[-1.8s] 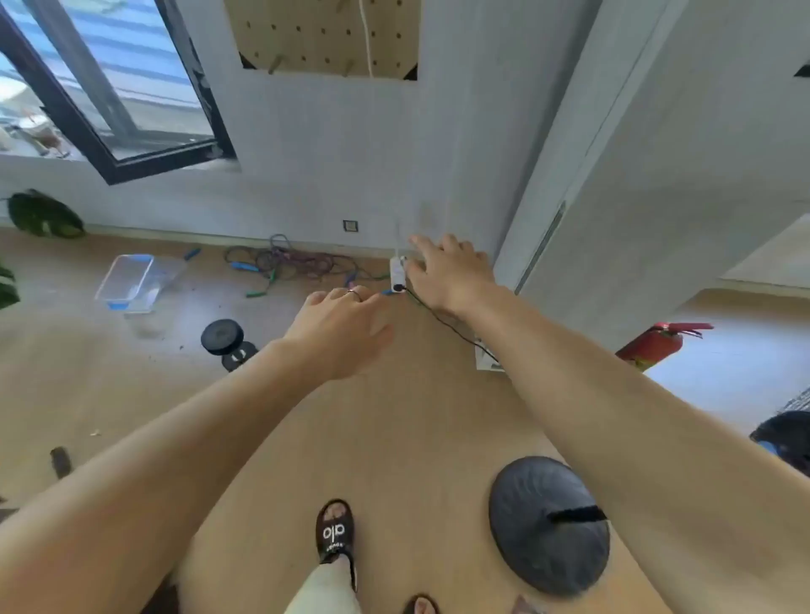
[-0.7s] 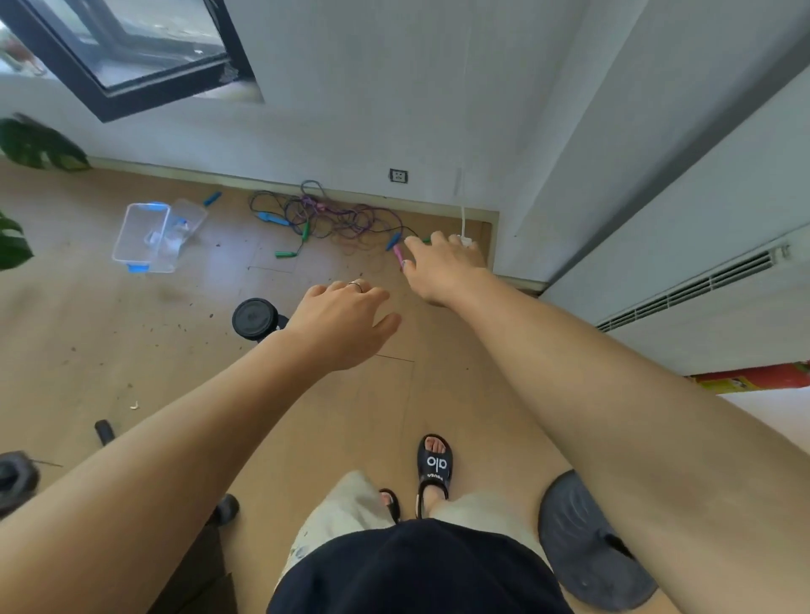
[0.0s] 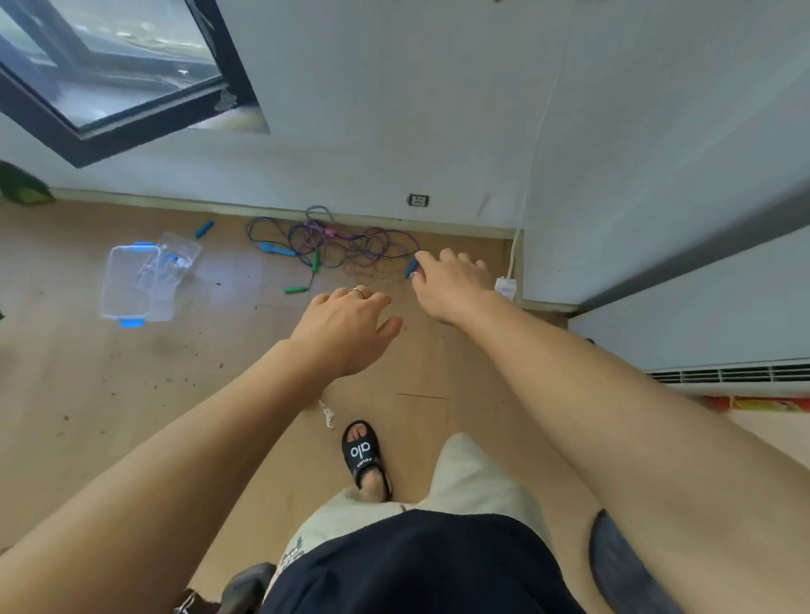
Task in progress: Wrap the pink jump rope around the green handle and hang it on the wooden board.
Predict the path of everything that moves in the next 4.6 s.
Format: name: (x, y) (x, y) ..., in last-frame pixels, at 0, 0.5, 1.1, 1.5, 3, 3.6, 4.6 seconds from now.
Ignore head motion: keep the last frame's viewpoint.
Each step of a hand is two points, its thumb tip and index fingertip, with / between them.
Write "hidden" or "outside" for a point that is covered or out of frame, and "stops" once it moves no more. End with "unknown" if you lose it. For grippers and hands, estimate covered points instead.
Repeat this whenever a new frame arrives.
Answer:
pink jump rope with green handles: (316, 261) (316, 261) hidden hidden (318, 258) (287, 261) (303, 218)
left hand: (400, 314)/(388, 295) (371, 203)/(366, 195) (333, 116)/(330, 122) (263, 128)/(269, 132) (302, 254)/(302, 249) (303, 245)/(299, 249) (292, 240)/(305, 222)
right hand: (420, 270)/(425, 260) (395, 174)/(402, 176) (361, 119)/(367, 121) (310, 158)/(320, 153) (309, 264)/(316, 266) (276, 262)/(284, 267) (308, 209)/(304, 205)

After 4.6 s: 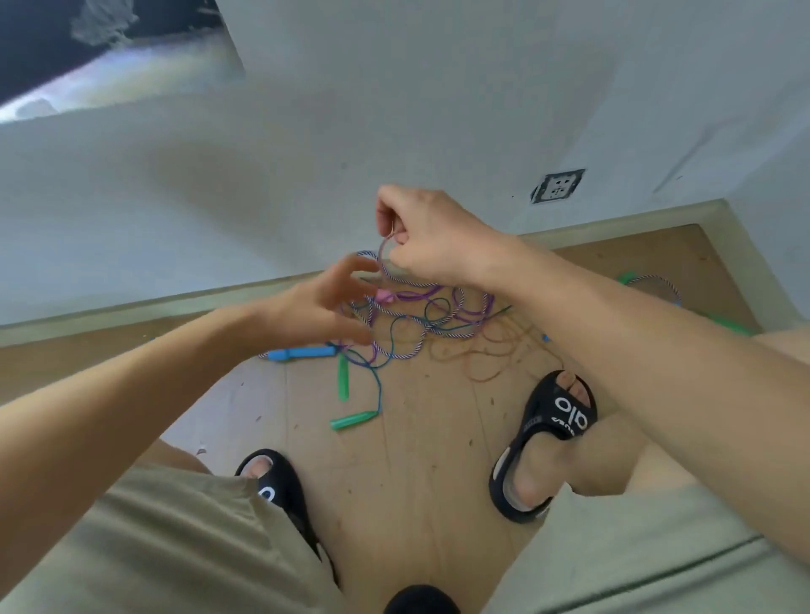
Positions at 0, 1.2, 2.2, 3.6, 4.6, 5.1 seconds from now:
pink jump rope with green handles: (380, 272) (347, 234) (356, 220) (341, 246) (357, 213) (359, 210)
left hand: (372, 342)/(385, 283) (383, 243)/(383, 225) (385, 234)/(359, 276) (345, 215)/(343, 260) (324, 222)/(305, 253) (331, 211)/(314, 245)
right hand: (399, 240)/(384, 232) (329, 164)/(335, 200) (358, 124)/(371, 130) (331, 227)/(332, 219) (395, 176)/(413, 186) (386, 181)/(401, 191)

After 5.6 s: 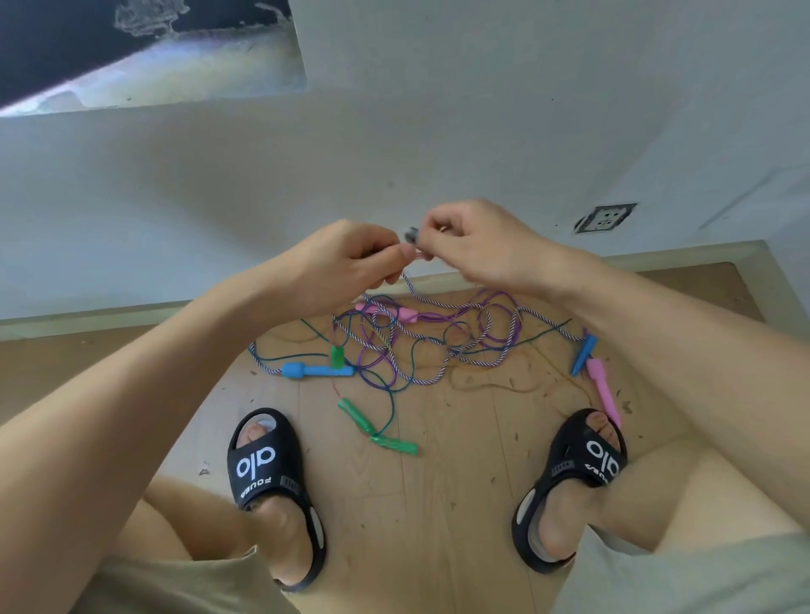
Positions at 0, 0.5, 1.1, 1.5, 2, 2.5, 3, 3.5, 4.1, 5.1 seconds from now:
pink jump rope with green handles: (415, 253) (416, 253) (412, 265) (414, 290) (408, 297) (411, 293) (390, 288) (383, 304) (402, 288) (396, 263)
left hand: (410, 246)/(385, 281) (412, 242)/(376, 278) (399, 253)/(381, 287) (403, 262)/(382, 295) (388, 260)/(371, 292) (395, 265)/(375, 296) (409, 255)/(389, 291) (409, 271)/(386, 303) (424, 311)/(394, 304) (384, 272)/(359, 277)
right hand: (408, 229)/(426, 257) (407, 236)/(418, 256) (427, 264)/(441, 277) (441, 314)/(426, 299) (511, 316)/(527, 316) (461, 298)/(479, 303) (433, 256)/(454, 276) (461, 279)/(462, 294) (400, 230)/(424, 278) (410, 217)/(432, 264)

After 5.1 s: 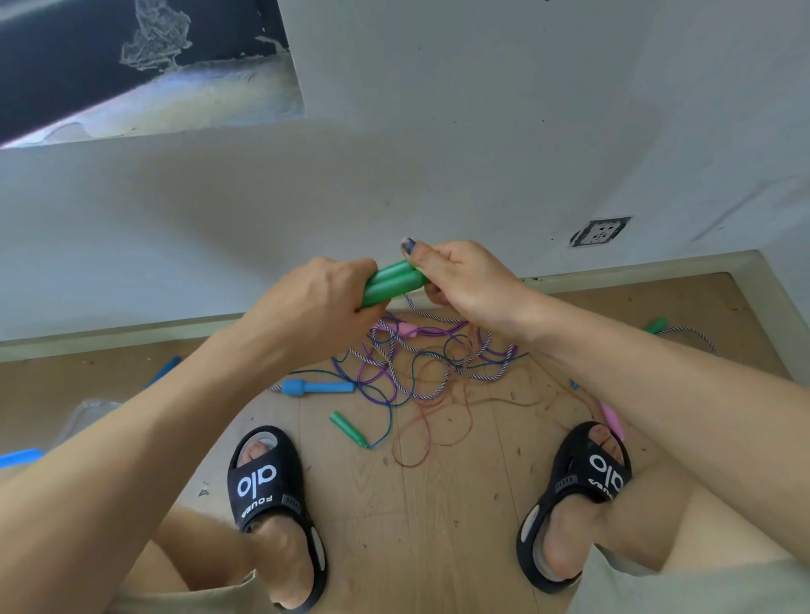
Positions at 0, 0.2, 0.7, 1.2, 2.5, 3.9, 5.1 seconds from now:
pink jump rope with green handles: (394, 282) (387, 283) (374, 270) (387, 316) (378, 276) (425, 331) (427, 328)
left hand: (382, 291)/(357, 297) (367, 291)/(343, 299) (372, 294)/(357, 310) (391, 329)/(360, 315) (386, 287)/(345, 299) (443, 346)/(391, 334) (395, 335)/(385, 327)
right hand: (406, 238)/(428, 283) (407, 240)/(432, 290) (428, 271)/(420, 259) (395, 327)/(409, 342) (396, 299)/(411, 331) (394, 273)/(431, 300) (396, 264)/(458, 287)

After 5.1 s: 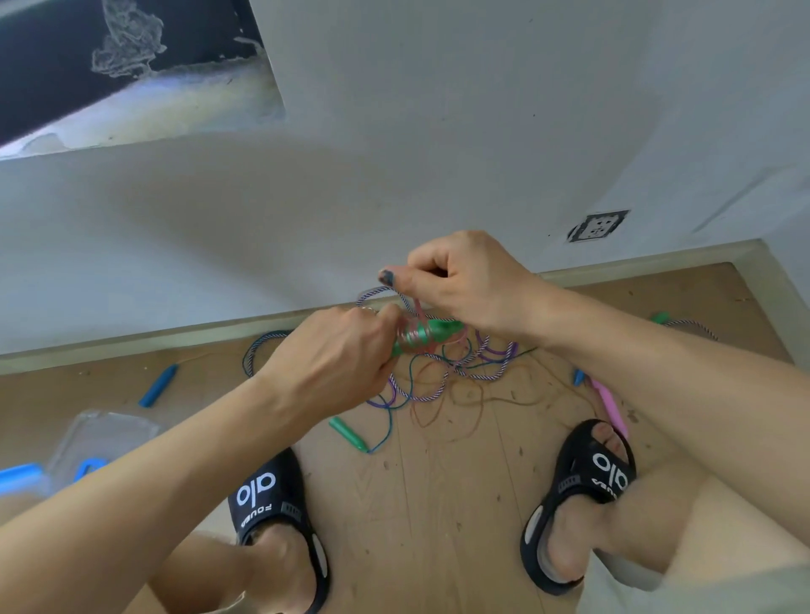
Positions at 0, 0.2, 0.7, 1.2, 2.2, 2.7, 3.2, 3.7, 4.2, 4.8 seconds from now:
pink jump rope with green handles: (418, 335) (429, 338) (369, 288) (433, 355) (421, 344) (374, 285) (435, 374) (377, 302) (414, 349) (353, 285)
left hand: (387, 343)/(375, 334) (395, 348)/(385, 334) (343, 299)/(329, 296) (383, 372)/(379, 357) (387, 345)/(380, 336) (354, 302)/(338, 305) (406, 377)/(398, 363) (362, 320)/(343, 312) (375, 343)/(378, 325) (340, 303)/(321, 301)
right hand: (383, 271)/(448, 293) (383, 271)/(445, 291) (389, 318)/(431, 369) (375, 294)/(433, 306) (374, 279)/(443, 301) (387, 337)/(411, 388) (370, 302)/(423, 331) (379, 316)/(415, 346) (368, 289)/(429, 313) (393, 326)/(440, 366)

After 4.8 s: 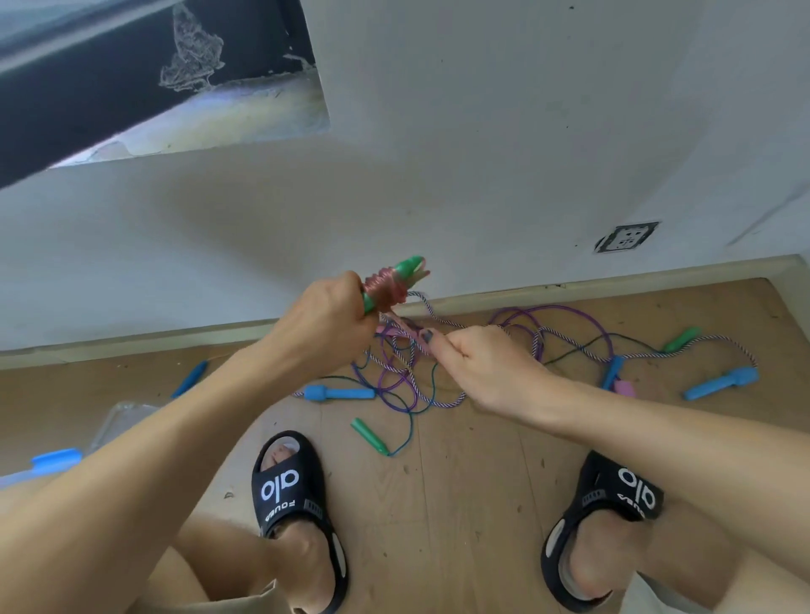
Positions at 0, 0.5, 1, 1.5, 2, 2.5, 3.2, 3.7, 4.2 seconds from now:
pink jump rope with green handles: (386, 287) (456, 356) (415, 301) (402, 311) (427, 339) (435, 334) (431, 324) (430, 314) (429, 295)
left hand: (372, 305)/(354, 302) (433, 360)/(435, 345) (414, 325)/(394, 306) (389, 334)/(396, 323) (421, 356)/(431, 329) (453, 323)/(446, 329) (428, 300)/(438, 302) (430, 293)/(421, 307) (438, 316)/(434, 294)
right hand: (425, 328)/(470, 368) (405, 290)/(463, 312) (436, 299)/(468, 326) (426, 330)/(486, 342) (419, 293)/(449, 320) (417, 277)/(433, 314) (430, 306)/(434, 327) (442, 241)/(452, 264) (400, 294)/(428, 270)

